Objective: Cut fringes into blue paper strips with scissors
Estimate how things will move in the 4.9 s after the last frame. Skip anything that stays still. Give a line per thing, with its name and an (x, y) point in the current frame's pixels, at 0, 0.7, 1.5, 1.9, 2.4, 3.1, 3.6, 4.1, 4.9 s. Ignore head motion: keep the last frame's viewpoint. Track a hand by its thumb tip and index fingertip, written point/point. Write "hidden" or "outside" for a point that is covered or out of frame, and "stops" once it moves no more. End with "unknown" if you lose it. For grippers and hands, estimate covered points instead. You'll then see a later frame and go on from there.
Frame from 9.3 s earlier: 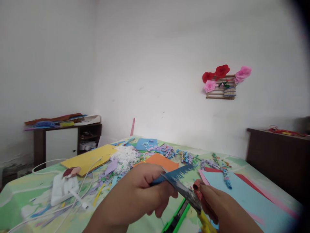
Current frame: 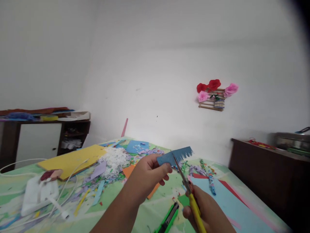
blue fringed paper strip: (175, 156) (170, 163) (164, 157) (166, 156) (165, 159) (175, 167) (177, 171) (178, 168) (179, 168)
yellow-handled scissors: (188, 189) (186, 195) (193, 195) (193, 194) (193, 195) (192, 197) (191, 197) (193, 197) (196, 199)
left hand: (169, 165)/(170, 171) (163, 162)/(163, 161) (167, 161)/(166, 170) (169, 160)/(168, 170) (166, 165)/(165, 172) (176, 175)/(173, 186) (179, 177)/(176, 189) (178, 174)/(176, 187) (178, 171)/(176, 186)
right hand: (182, 205)/(184, 201) (183, 217)/(184, 213) (197, 222)/(194, 198) (197, 220)/(196, 200) (196, 224)/(195, 202) (197, 232)/(195, 206) outside/(194, 203) outside/(194, 199) (201, 231)/(194, 191)

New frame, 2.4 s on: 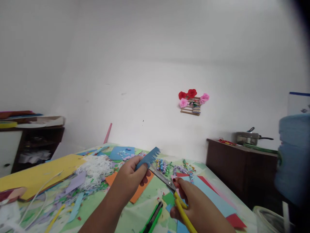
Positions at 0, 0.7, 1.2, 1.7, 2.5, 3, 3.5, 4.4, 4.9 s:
blue fringed paper strip: (148, 159) (157, 165) (158, 167) (159, 165) (160, 164) (160, 167) (160, 167) (156, 166) (155, 164)
yellow-handled scissors: (172, 188) (172, 189) (170, 189) (172, 189) (175, 190) (175, 194) (172, 193) (168, 192) (170, 191)
left hand: (149, 164)/(148, 170) (158, 171)/(155, 181) (159, 172)/(157, 183) (158, 170)/(157, 181) (158, 167)/(157, 180) (160, 171)/(158, 187) (157, 173)/(154, 190) (157, 169)/(151, 182) (154, 171)/(148, 184)
right hand: (174, 211)/(174, 193) (174, 217)/(173, 196) (174, 223)/(173, 193) (177, 219)/(173, 190) (178, 215)/(173, 184) (176, 218)/(170, 186) unknown

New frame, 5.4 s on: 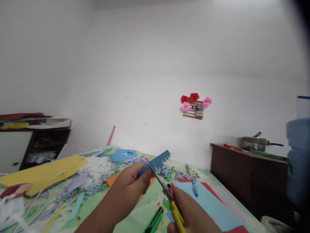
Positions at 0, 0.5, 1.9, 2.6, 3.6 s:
blue fringed paper strip: (155, 162) (154, 163) (154, 167) (157, 171) (157, 167)
left hand: (154, 167)/(146, 185) (153, 168)/(144, 185) (152, 173)/(143, 192) (155, 179)/(150, 193) (157, 172)/(152, 191)
right hand: (169, 228)/(164, 196) (163, 219)/(158, 195) (164, 224)/(158, 191) (156, 227)/(159, 195) (168, 225)/(161, 193)

